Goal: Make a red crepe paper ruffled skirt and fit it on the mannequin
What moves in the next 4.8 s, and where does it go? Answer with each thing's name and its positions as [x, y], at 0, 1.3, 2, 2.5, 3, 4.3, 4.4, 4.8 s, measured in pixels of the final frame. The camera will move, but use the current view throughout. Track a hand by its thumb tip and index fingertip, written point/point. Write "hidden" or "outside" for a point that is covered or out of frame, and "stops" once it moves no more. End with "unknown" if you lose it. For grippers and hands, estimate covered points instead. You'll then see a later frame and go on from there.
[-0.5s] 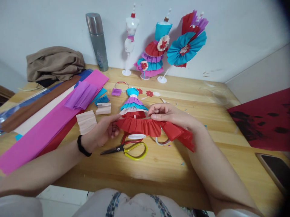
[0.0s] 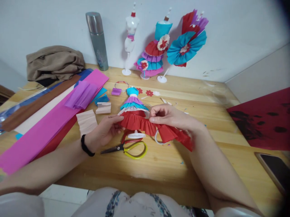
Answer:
red crepe paper ruffle: [154, 128] [151, 123] [151, 123] [151, 123] [150, 123] [154, 123] stops
left hand: [124, 119]/[126, 120] [123, 117]/[125, 115] [123, 116]/[125, 113] [123, 116]/[124, 115] [119, 115]/[125, 119] [126, 114]/[127, 119] [126, 114]/[127, 119] [128, 113]/[128, 116]
right hand: [146, 121]/[156, 121] [142, 112]/[146, 115] [144, 111]/[150, 116] [145, 111]/[148, 114] [145, 112]/[148, 115] [146, 111]/[149, 115] [146, 112]/[149, 114] [147, 111]/[148, 112]

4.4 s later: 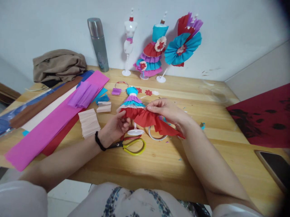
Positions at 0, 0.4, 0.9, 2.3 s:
red crepe paper ruffle: [152, 120] [152, 119] [155, 113] [153, 117]
left hand: [126, 112]/[126, 116] [127, 111]/[127, 114] [131, 110]/[132, 112] [132, 107]/[135, 107]
right hand: [144, 109]/[147, 112] [145, 109]/[146, 109] [147, 104]/[147, 106] [145, 108]/[147, 109]

